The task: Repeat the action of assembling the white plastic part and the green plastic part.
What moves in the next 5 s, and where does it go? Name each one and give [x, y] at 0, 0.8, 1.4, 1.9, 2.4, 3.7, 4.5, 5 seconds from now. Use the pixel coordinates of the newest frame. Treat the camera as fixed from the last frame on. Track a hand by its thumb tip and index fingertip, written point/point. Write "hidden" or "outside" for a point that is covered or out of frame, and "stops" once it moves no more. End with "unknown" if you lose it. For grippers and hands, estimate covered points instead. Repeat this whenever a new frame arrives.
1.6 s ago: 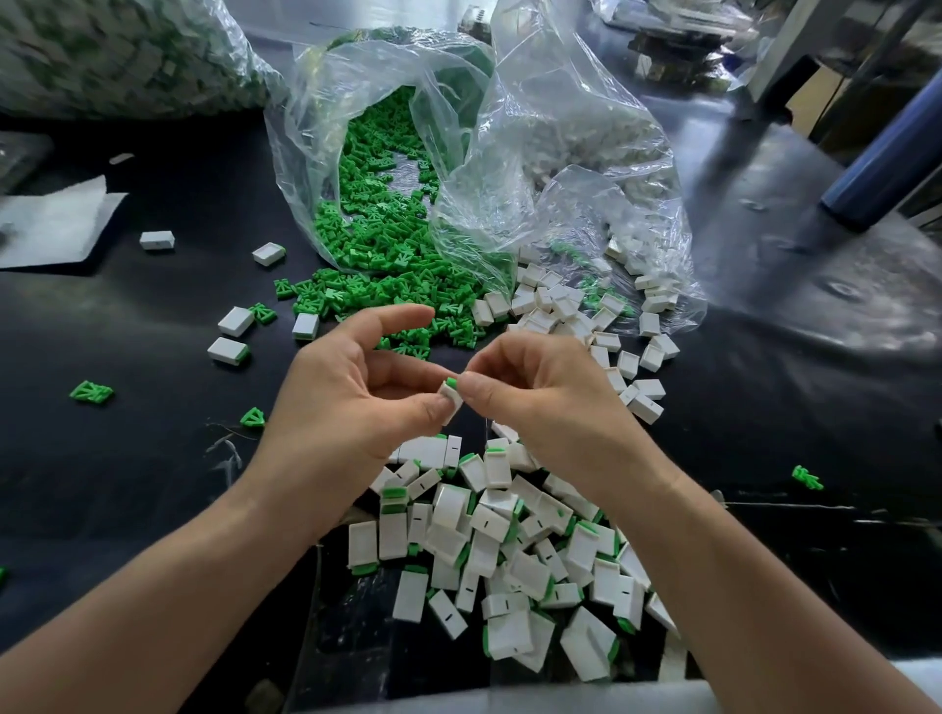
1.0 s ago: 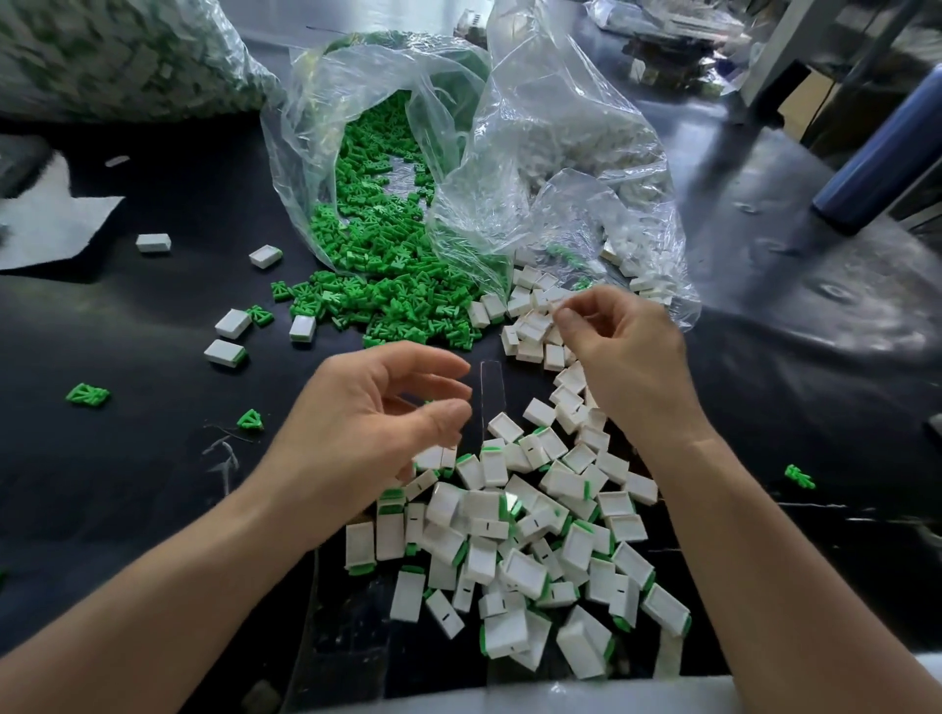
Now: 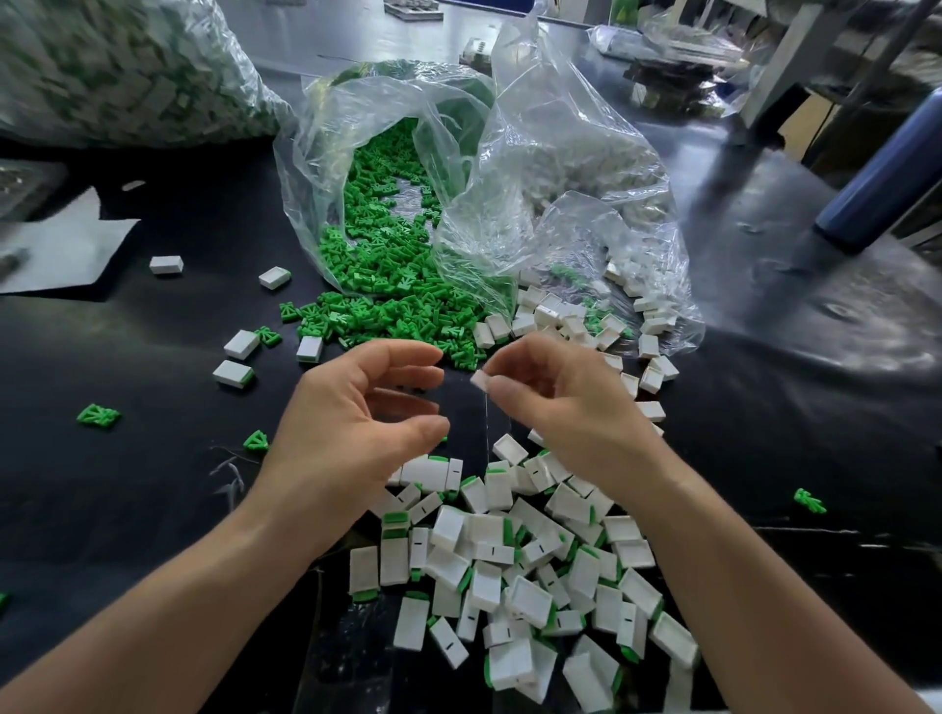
white plastic housing: [481, 380] [425, 380] [434, 388] [444, 402] [445, 412] [458, 423] [454, 390] [446, 402]
green plastic insert: [449, 429] [463, 428] [482, 368] [458, 398] [455, 411] [472, 422] [471, 383] [455, 397]
left hand: [452, 426]/[454, 358] [431, 396]/[436, 371] [445, 401]/[436, 383] [458, 413]/[452, 394] [459, 422]/[450, 380] [472, 440]/[462, 368] [476, 433]/[464, 345] [468, 415]/[463, 349]
right hand: [475, 378]/[479, 377] [436, 425]/[419, 414] [480, 372]/[469, 353] [460, 390]/[445, 385] [452, 393]/[465, 425] [456, 387]/[491, 439] [483, 341]/[408, 436] [442, 361]/[408, 444]

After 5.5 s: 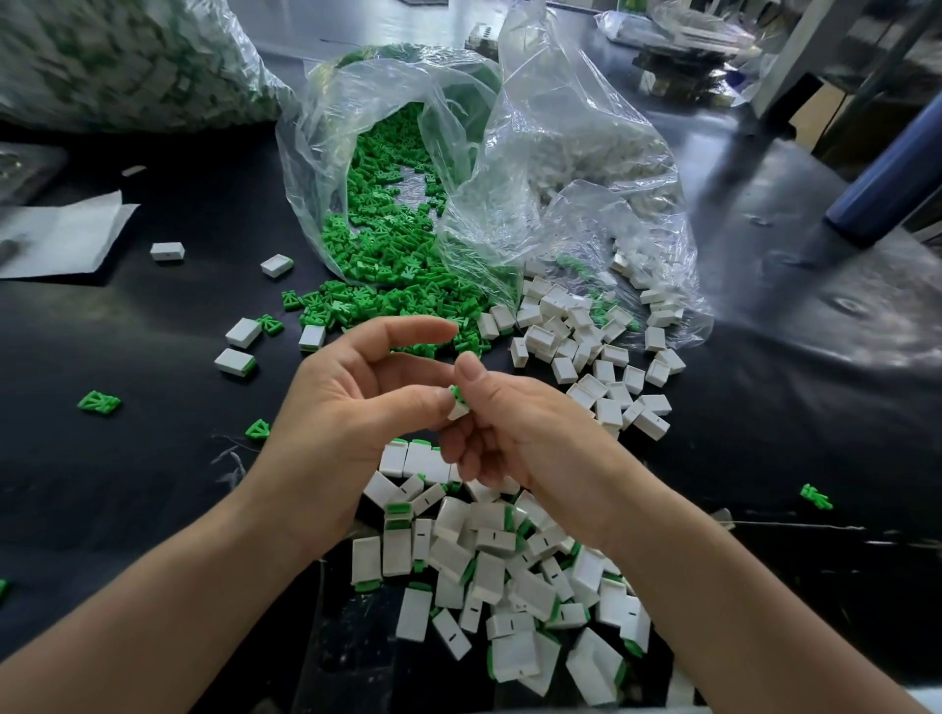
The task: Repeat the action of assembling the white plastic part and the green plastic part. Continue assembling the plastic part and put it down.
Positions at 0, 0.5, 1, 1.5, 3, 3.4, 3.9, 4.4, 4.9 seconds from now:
white plastic housing: [458, 408] [458, 407] [460, 409] hidden hidden [472, 406] [508, 535] stops
green plastic insert: [458, 393] [456, 391] [457, 391] hidden hidden [475, 390] [498, 514] stops
left hand: [453, 401]/[468, 340] [456, 399]/[476, 338] [457, 402]/[462, 332] [454, 405]/[444, 321] [455, 412]/[441, 330] [485, 417]/[448, 325] [500, 430]/[496, 397] [463, 395]/[469, 372] [464, 408]/[461, 353]
right hand: [457, 360]/[435, 435] [458, 363]/[427, 437] [464, 359]/[429, 443] [450, 361]/[412, 405] [445, 364]/[400, 384] [496, 328]/[451, 441] [541, 336]/[534, 337] [528, 357]/[508, 327] [494, 350]/[502, 354]

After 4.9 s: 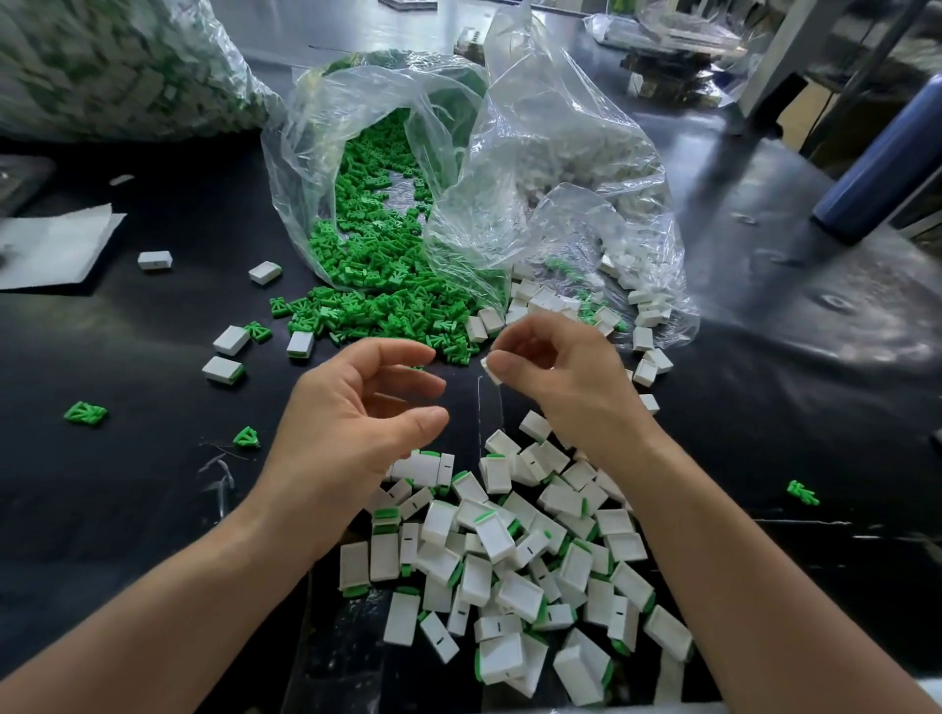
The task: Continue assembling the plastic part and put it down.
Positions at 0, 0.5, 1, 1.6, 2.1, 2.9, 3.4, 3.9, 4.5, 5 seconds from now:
white plastic housing: [492, 369] [424, 387] [432, 394] [433, 396] [429, 400] [439, 398] [442, 412] [449, 443] [452, 421] [437, 403]
green plastic insert: hidden hidden hidden hidden [474, 363] [451, 389] [456, 406] [456, 432] [469, 411] [462, 389]
green plastic insert: hidden hidden hidden [457, 395] [455, 439] [455, 439] [455, 439] [455, 439] [455, 439] hidden
left hand: [450, 412]/[446, 357] [446, 402]/[447, 358] [455, 410]/[451, 376] [452, 412]/[449, 384] [449, 409]/[456, 384] [453, 404]/[455, 382] [461, 424]/[459, 363] [464, 454]/[473, 360] [466, 429]/[465, 342] [450, 415]/[461, 339]
right hand: [480, 353]/[489, 357] [467, 354]/[466, 354] [459, 374]/[445, 296] [457, 373]/[438, 353] [482, 348]/[458, 343] [449, 381]/[445, 379] [456, 399]/[473, 429] [451, 424]/[482, 440] [453, 379]/[472, 435] [464, 340]/[400, 450]

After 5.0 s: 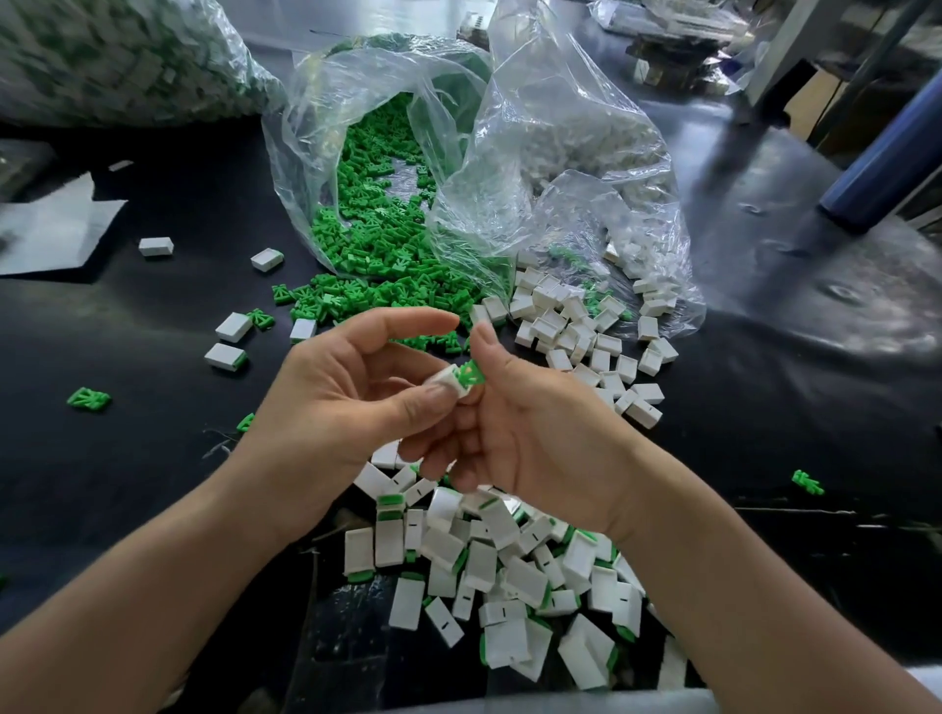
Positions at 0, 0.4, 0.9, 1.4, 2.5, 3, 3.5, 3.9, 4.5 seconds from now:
white plastic housing: [447, 383] [445, 384] [445, 396] [445, 383] hidden hidden hidden [454, 397] [448, 494]
green plastic insert: [468, 374] [456, 379] [451, 394] [456, 381] hidden hidden hidden [446, 375] [448, 510]
left hand: [456, 400]/[467, 324] [463, 411]/[463, 320] [467, 415]/[465, 296] [477, 395]/[453, 281] [441, 407]/[447, 306] [461, 420]/[434, 292] [453, 405]/[438, 286] [441, 387]/[441, 285] [456, 388]/[470, 378]
right hand: [470, 325]/[406, 435] [462, 330]/[419, 426] [433, 350]/[444, 429] [446, 336]/[434, 422] [424, 365]/[398, 382] [436, 371]/[421, 405] [436, 364]/[415, 391] [448, 332]/[407, 430] [538, 308]/[536, 346]

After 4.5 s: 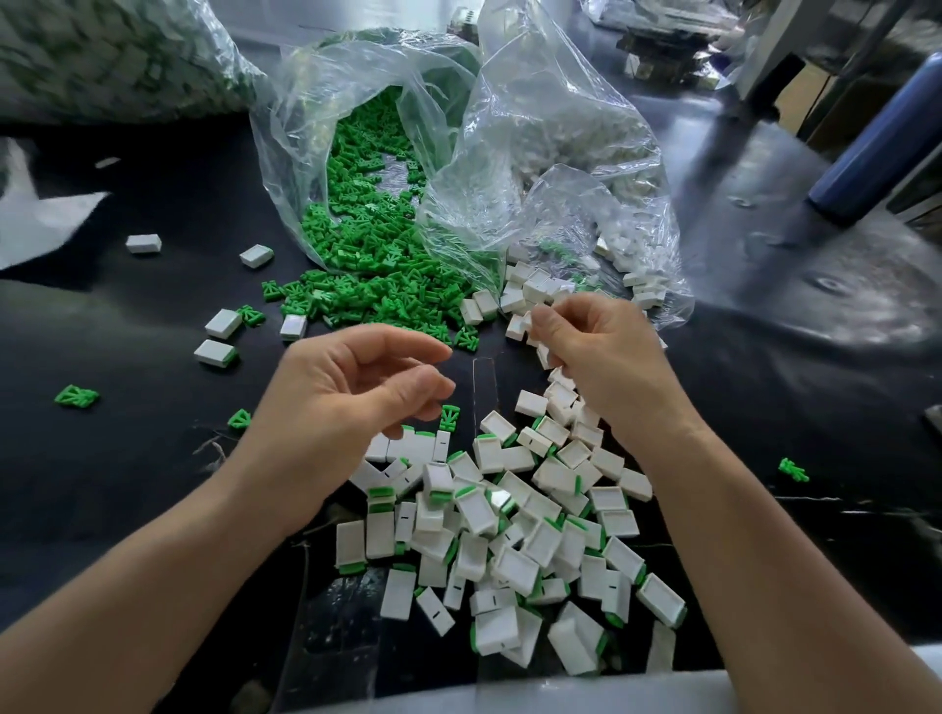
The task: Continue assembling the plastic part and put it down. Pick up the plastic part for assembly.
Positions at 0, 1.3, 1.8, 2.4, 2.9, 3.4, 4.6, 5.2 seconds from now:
white plastic housing: [517, 327] [461, 363] [426, 375] [429, 373] [426, 372] [434, 387] [434, 377] [434, 396]
green plastic insert: [447, 417] [447, 417] [447, 417] [455, 393] [461, 372] [450, 381] [444, 369] [440, 391]
left hand: [444, 379]/[458, 370] [445, 384]/[435, 324] [438, 384]/[436, 341] [441, 384]/[449, 364] [441, 385]/[440, 371] [450, 392]/[455, 371] [448, 390]/[449, 359] [448, 410]/[449, 353]
right hand: [527, 301]/[525, 339] [466, 354]/[458, 342] [437, 399]/[427, 384] [432, 426]/[420, 411] [460, 364]/[473, 368] [449, 379]/[462, 376] [443, 350]/[455, 393] [439, 374]/[461, 409]

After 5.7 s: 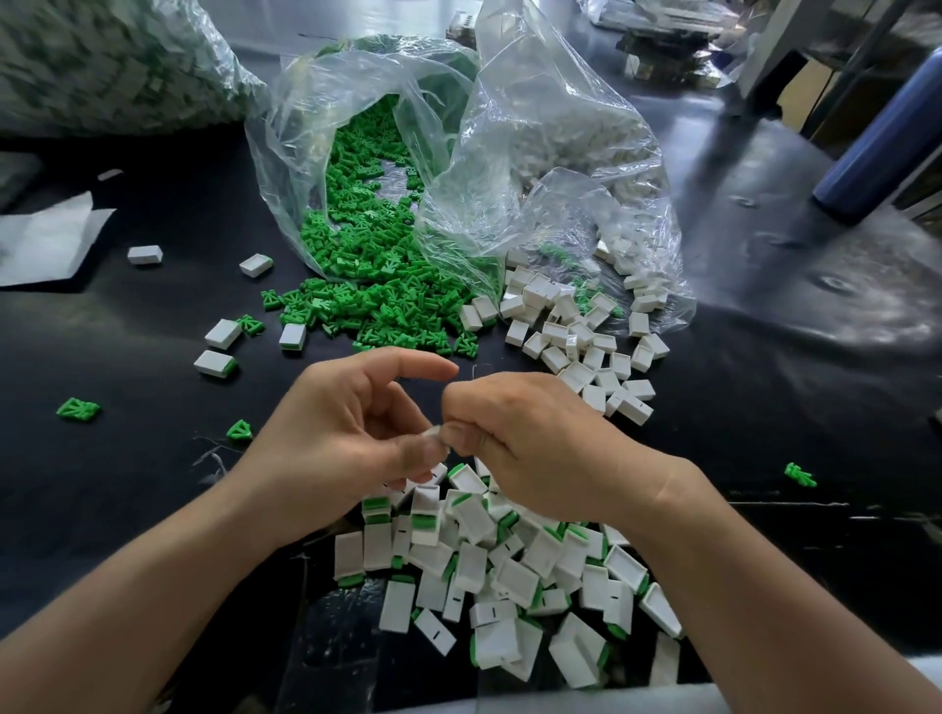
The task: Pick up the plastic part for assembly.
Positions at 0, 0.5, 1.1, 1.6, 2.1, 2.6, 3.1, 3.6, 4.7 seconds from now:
white plastic housing: [433, 434] [439, 393] [435, 393] [431, 404] [429, 392] [437, 407] hidden hidden [435, 394]
green plastic insert: [448, 393] [460, 385] [449, 386] [443, 401] [440, 389] [431, 394] hidden hidden [439, 372]
left hand: [457, 458]/[468, 372] [449, 412]/[454, 339] [449, 413]/[454, 324] [461, 421]/[457, 322] [447, 398]/[445, 303] [431, 404]/[450, 330] [432, 401]/[436, 311] [433, 395]/[428, 306] [437, 387]/[421, 304]
right hand: [434, 419]/[464, 437] [471, 329]/[447, 410] [438, 337]/[416, 434] [424, 352]/[429, 447] [424, 349]/[397, 436] [422, 355]/[426, 439] [415, 355]/[387, 386] [415, 352]/[390, 380] [449, 334]/[457, 380]

